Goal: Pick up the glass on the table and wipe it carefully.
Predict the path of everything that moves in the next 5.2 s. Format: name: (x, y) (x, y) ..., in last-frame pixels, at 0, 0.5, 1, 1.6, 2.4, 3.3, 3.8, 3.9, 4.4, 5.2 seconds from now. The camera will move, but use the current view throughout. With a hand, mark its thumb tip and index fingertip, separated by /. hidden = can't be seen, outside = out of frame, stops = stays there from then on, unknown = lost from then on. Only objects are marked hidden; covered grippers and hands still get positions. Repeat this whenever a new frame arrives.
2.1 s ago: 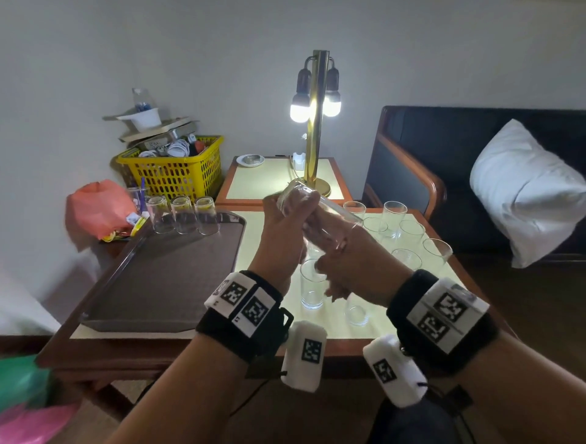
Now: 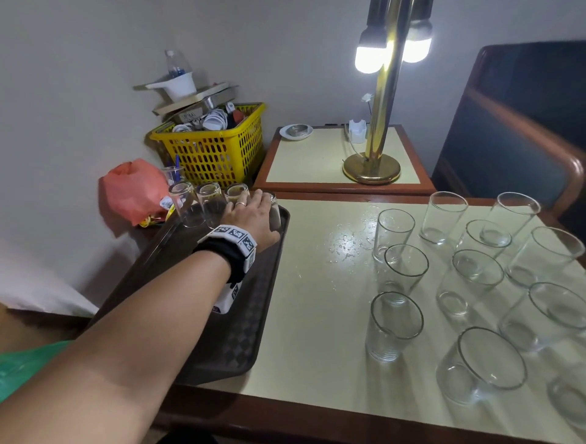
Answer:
clear drinking glass: (392, 328) (392, 328) (392, 328) (406, 329) (442, 305) (484, 320) (481, 303) (496, 308) (490, 312) (490, 303)
pink wiping cloth: hidden hidden outside outside (552, 274) (564, 355) (569, 371) outside (570, 336) (564, 332)

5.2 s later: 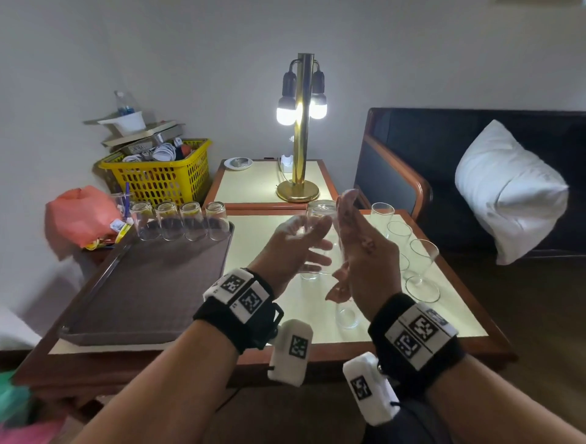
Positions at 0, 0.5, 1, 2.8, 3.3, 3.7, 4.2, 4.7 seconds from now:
clear drinking glass: (321, 236) (318, 229) (314, 222) (299, 209) (302, 212) (329, 224) (322, 223) (313, 218)
pink wiping cloth: (344, 242) (339, 235) (336, 238) (324, 241) (326, 239) (350, 226) (343, 231) (334, 237)
left hand: (322, 207)/(323, 221) (320, 201)/(325, 215) (311, 189)/(325, 210) (313, 180)/(316, 194) (318, 183)/(320, 197) (329, 200)/(330, 208) (320, 193)/(327, 207) (309, 188)/(324, 203)
right hand: (334, 236)/(342, 204) (336, 229)/(338, 201) (337, 230)/(335, 201) (328, 229)/(328, 197) (334, 232)/(325, 210) (350, 211)/(344, 192) (341, 221)/(342, 192) (334, 227)/(337, 191)

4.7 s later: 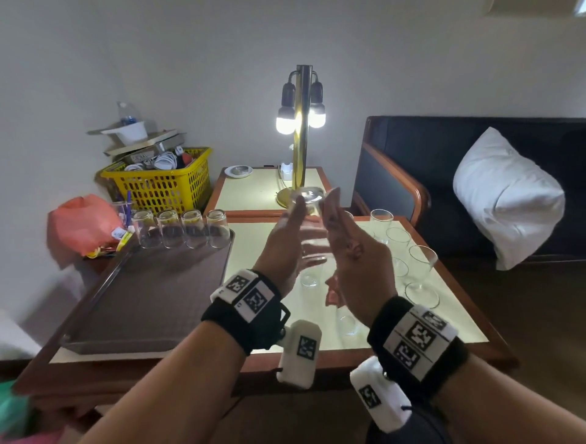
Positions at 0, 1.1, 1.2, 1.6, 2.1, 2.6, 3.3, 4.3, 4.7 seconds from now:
clear drinking glass: (312, 225) (318, 232) (323, 232) (309, 225) (299, 218) (307, 223) (321, 233) (306, 233) (321, 249)
pink wiping cloth: (332, 244) (337, 244) (343, 237) (328, 247) (324, 249) (329, 247) (342, 241) (327, 263) (342, 249)
left hand: (308, 196)/(323, 211) (316, 201)/(326, 218) (327, 207)/(323, 217) (309, 193)/(321, 211) (307, 191)/(319, 208) (314, 194)/(317, 211) (319, 206)/(324, 221) (311, 203)/(316, 215) (326, 232)/(323, 233)
right hand: (332, 234)/(335, 199) (336, 223)/(334, 203) (340, 219)/(339, 196) (329, 225)/(325, 203) (329, 229)/(327, 207) (332, 219)/(326, 206) (338, 217)/(335, 203) (331, 231)/(324, 221) (343, 217)/(332, 218)

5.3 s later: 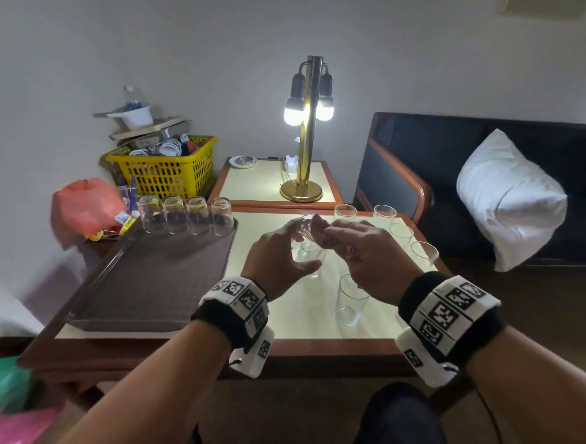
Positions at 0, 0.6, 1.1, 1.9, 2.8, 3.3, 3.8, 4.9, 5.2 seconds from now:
clear drinking glass: (309, 244) (312, 246) (309, 246) (309, 249) (317, 255) (319, 258) (317, 258) (297, 230) (304, 234)
pink wiping cloth: (322, 232) (323, 235) (319, 237) (320, 238) (324, 235) (325, 237) (325, 240) (305, 240) (313, 247)
left hand: (324, 261)/(307, 220) (330, 264)/(312, 224) (327, 261)/(307, 226) (327, 267)/(309, 227) (333, 271)/(317, 233) (337, 271)/(319, 236) (335, 271)/(318, 238) (295, 207)/(290, 221) (299, 218)/(293, 219)
right hand: (338, 246)/(324, 226) (341, 256)/(325, 235) (335, 256)/(319, 236) (339, 256)/(322, 237) (335, 251)/(320, 237) (337, 249)/(319, 235) (337, 248)/(319, 234) (310, 273)/(291, 229) (306, 267)/(288, 233)

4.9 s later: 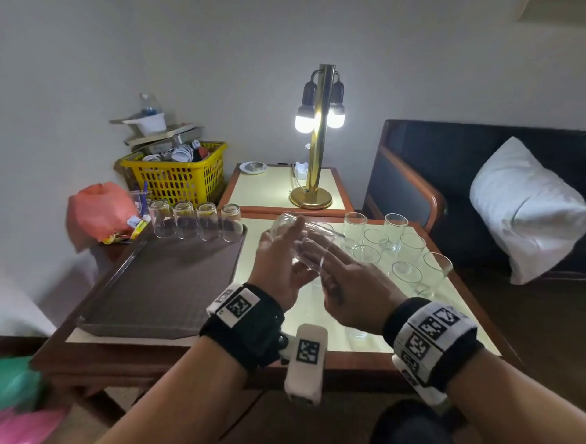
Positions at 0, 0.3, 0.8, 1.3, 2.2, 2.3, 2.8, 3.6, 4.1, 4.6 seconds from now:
clear drinking glass: (308, 241) (315, 245) (320, 245) (323, 243) (321, 244) (325, 245) (318, 243) (318, 238) stops
pink wiping cloth: (316, 251) (324, 258) (330, 255) (333, 252) (331, 254) (333, 254) (325, 253) (327, 250) stops
left hand: (306, 218)/(300, 231) (310, 228)/(303, 229) (319, 228)/(308, 223) (325, 225)/(310, 219) (325, 223)/(306, 218) (324, 224)/(305, 221) (314, 217)/(296, 220) (317, 214)/(302, 212) (322, 218)/(303, 212) (321, 216)/(301, 212)
right hand: (320, 285)/(301, 240) (316, 279)/(298, 244) (322, 279)/(308, 253) (329, 285)/(311, 268) (324, 287)/(307, 266) (329, 286)/(313, 270) (329, 281)/(310, 260) (322, 282)/(305, 258) (318, 281)/(302, 260) (323, 279)/(307, 268)

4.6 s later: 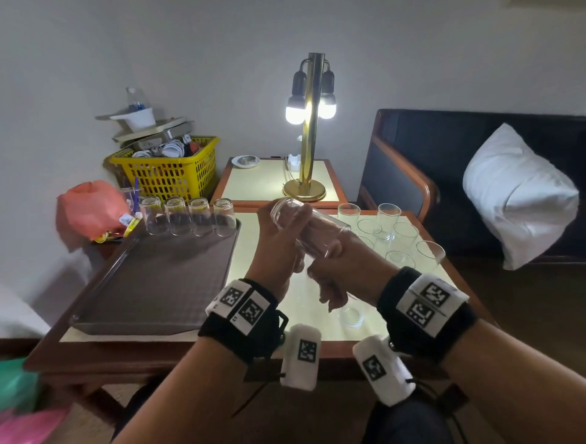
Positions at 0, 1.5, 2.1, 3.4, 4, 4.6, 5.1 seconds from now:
clear drinking glass: (309, 228) (309, 240) (305, 243) (311, 237) (304, 243) stops
pink wiping cloth: (319, 238) (314, 250) (309, 251) (314, 247) (309, 252) (311, 247) (314, 248)
left hand: (311, 207)/(291, 204) (311, 216)/(288, 219) (303, 214)/(284, 219) (307, 214)/(290, 218) (305, 221)/(285, 222) (306, 217)/(288, 216) (307, 218)/(291, 218)
right hand: (314, 269)/(298, 259) (320, 277)/(303, 269) (314, 276)/(280, 245) (323, 273)/(315, 272) (311, 279)/(287, 253) (306, 282)/(299, 273) (309, 281)/(297, 271)

